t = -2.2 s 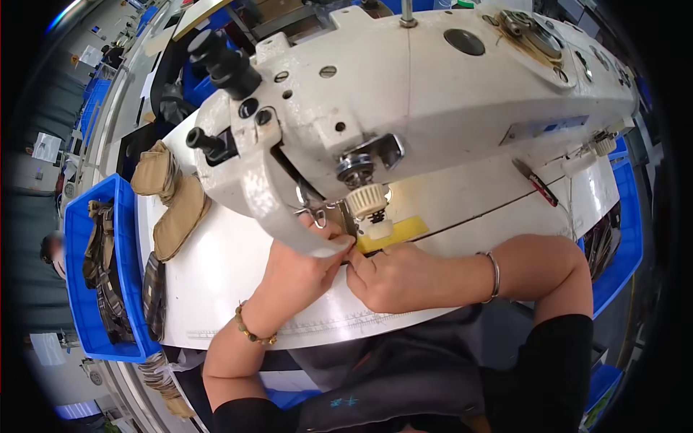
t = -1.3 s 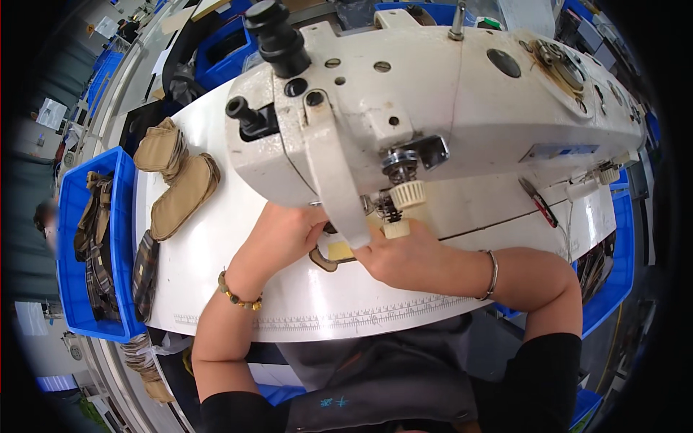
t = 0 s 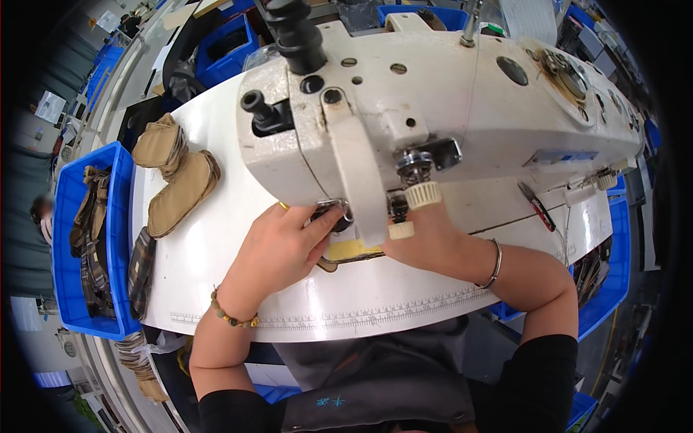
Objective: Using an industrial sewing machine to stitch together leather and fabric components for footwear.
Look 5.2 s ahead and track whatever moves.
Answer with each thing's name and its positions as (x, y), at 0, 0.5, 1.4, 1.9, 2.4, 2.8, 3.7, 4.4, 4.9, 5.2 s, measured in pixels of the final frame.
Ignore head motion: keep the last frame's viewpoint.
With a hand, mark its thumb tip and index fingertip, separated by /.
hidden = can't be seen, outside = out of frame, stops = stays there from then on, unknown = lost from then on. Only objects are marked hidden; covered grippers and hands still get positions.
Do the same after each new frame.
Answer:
plaid and tan stitched piece: (334, 220) (279, 176) (258, 191) (258, 166) (254, 172) hidden hidden hidden (245, 207) (311, 227)
left hand: (324, 240)/(332, 219) (320, 228)/(329, 214) (328, 230)/(334, 213) (324, 225)/(335, 211) (331, 228)/(339, 216) (331, 232)/(343, 218) (329, 231)/(343, 216) (319, 229)/(334, 217) (318, 215)/(323, 207) (324, 242)/(331, 233)
right hand: (370, 220)/(368, 211) (366, 216)/(363, 209) (368, 229)/(358, 217) (365, 222)/(364, 219) (373, 232)/(361, 223) (379, 236)/(363, 225) (366, 238)/(378, 242) (365, 237)/(380, 245) (369, 238)/(380, 245) (362, 245)/(379, 240)

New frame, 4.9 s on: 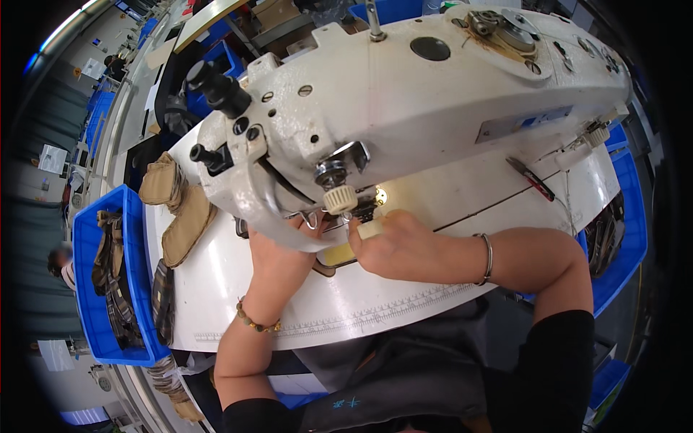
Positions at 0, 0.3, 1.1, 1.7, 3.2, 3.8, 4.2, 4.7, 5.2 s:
plaid and tan stitched piece: (245, 228) (306, 237) hidden hidden hidden hidden hidden hidden hidden
tan oval fabric piece: (186, 226) (186, 226) (186, 226) (181, 227) (315, 276) (320, 267) (320, 267) (320, 267) (325, 261)
dark plaid oval fabric piece: (163, 302) (163, 302) (163, 302) (163, 302) (176, 282) (365, 335) (346, 302) (341, 331) (309, 322)
left hand: (313, 225)/(316, 217) (322, 249)/(325, 240) (193, 228)/(190, 219) (207, 210)/(201, 208) (189, 289)/(178, 291) (252, 286)/(271, 332) (355, 305)/(346, 277) (323, 300)/(349, 301) (329, 300)/(327, 308)
right hand: (364, 239)/(376, 244) (358, 246)/(375, 239) (505, 255)/(503, 238) (368, 268)/(359, 269) (364, 284)/(334, 262) (400, 359)/(388, 343) (354, 334)/(342, 303) (355, 327)/(367, 325) (365, 286)/(358, 253)

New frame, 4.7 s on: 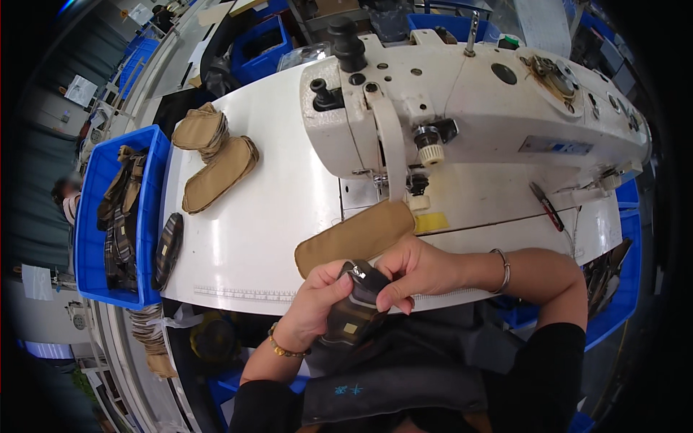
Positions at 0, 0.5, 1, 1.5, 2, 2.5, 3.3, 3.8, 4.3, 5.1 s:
tan oval fabric piece: (354, 238) (353, 236) (370, 211) (357, 244) (356, 241) (285, 211) (286, 214) (287, 212) (282, 209) (284, 187)
dark plaid oval fabric piece: (355, 305) (324, 291) (319, 247) (326, 233) (331, 232) (334, 237) (340, 243) (340, 246) (334, 233) (327, 220)
left hand: (347, 271)/(369, 277) (352, 271)/(344, 281) (363, 206)/(357, 213) (369, 206)/(367, 195) (383, 193)/(374, 196) (380, 196)/(375, 195) (367, 204)/(368, 193) (364, 201)/(361, 191) (360, 183)/(362, 172) (359, 161)/(367, 142)
right hand: (374, 301)/(383, 303) (381, 270)/(382, 237) (386, 263)/(384, 226) (380, 263)/(376, 237) (391, 252)/(386, 240) (392, 231)/(383, 218) (399, 240)/(390, 224) (398, 242)/(402, 239) (397, 224)/(382, 205) (393, 209)/(383, 199)

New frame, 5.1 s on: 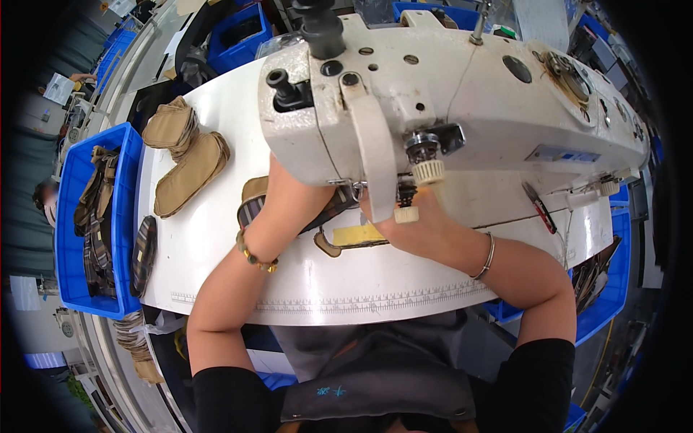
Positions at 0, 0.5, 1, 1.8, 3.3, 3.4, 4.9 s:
dark plaid oval fabric piece: (303, 222) (260, 205) (258, 202) (256, 203) (313, 258) (307, 259) (328, 265)
left hand: (337, 158)/(345, 136) (345, 200)/(346, 189) (347, 194)/(345, 184) (344, 203)/(348, 185) (326, 197)/(320, 178) (325, 196)/(318, 178) (334, 215)/(345, 207)
right hand: (374, 208)/(363, 198) (369, 201)/(370, 198) (373, 204)/(370, 195) (384, 225)/(366, 204) (370, 239)/(352, 218) (368, 242)/(354, 223) (371, 252)/(369, 239)

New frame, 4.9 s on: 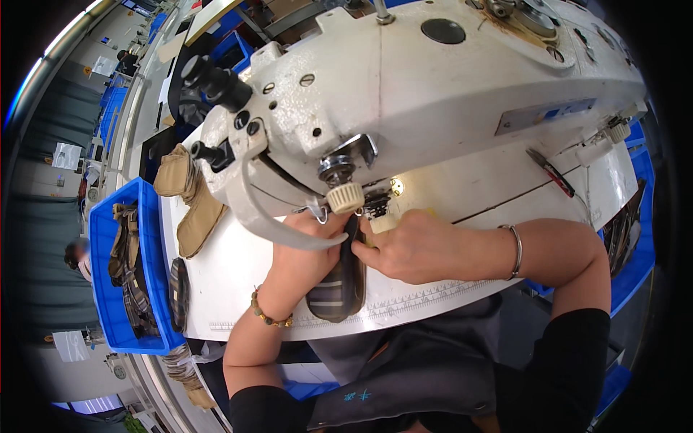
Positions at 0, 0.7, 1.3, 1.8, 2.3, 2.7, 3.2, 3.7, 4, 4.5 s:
tan oval fabric piece: hidden hidden (366, 301) (369, 242) (372, 247) hidden hidden hidden hidden hidden
dark plaid oval fabric piece: (341, 276) (351, 271) (356, 258) (348, 239) (351, 238) (368, 246) (347, 222) (356, 209) (358, 239) (357, 229)
left hand: (339, 227)/(347, 217) (339, 242)/(358, 217) (343, 301)/(359, 248) (352, 281)/(363, 256) (363, 282)/(372, 253) (362, 260)/(364, 224) (358, 264)/(367, 238) (352, 255)/(364, 229) (342, 242)/(357, 213) (340, 235)/(347, 217)
right hand: (382, 256)/(378, 243) (382, 278)/(382, 264) (386, 278)/(385, 262) (396, 292)/(409, 282) (390, 305)/(410, 302) (388, 276)/(401, 279) (394, 284)/(399, 275) (394, 273)/(394, 259) (389, 257)/(385, 242) (375, 223)/(371, 214)

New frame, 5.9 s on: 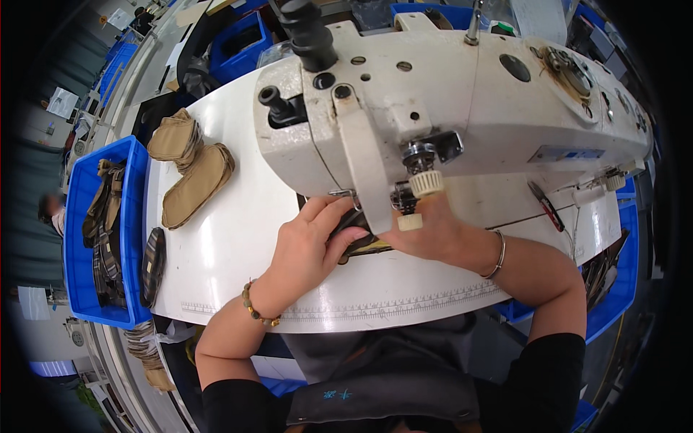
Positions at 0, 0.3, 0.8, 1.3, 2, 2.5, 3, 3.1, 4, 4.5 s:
dark plaid oval fabric piece: (349, 222) (355, 224) (353, 221) (345, 225) (347, 220) (348, 216) (336, 214) (344, 214) (348, 206) (351, 209)
left hand: (362, 233)/(351, 207) (346, 243)/(353, 211) (354, 225)/(346, 219) (364, 236)/(357, 211) (354, 237)/(358, 220) (350, 214)/(352, 198) (346, 204)/(349, 183) (349, 207)/(351, 185) (358, 214)/(357, 190) (357, 213)/(360, 195)
right hand: (374, 223)/(375, 211) (372, 227)/(375, 212) (375, 222)/(377, 219) (373, 223)/(376, 219) (392, 261)/(393, 251) (387, 241)/(389, 238) (384, 242)/(384, 237) (385, 243)/(384, 236) (394, 228)/(384, 212) (393, 228)/(379, 211)

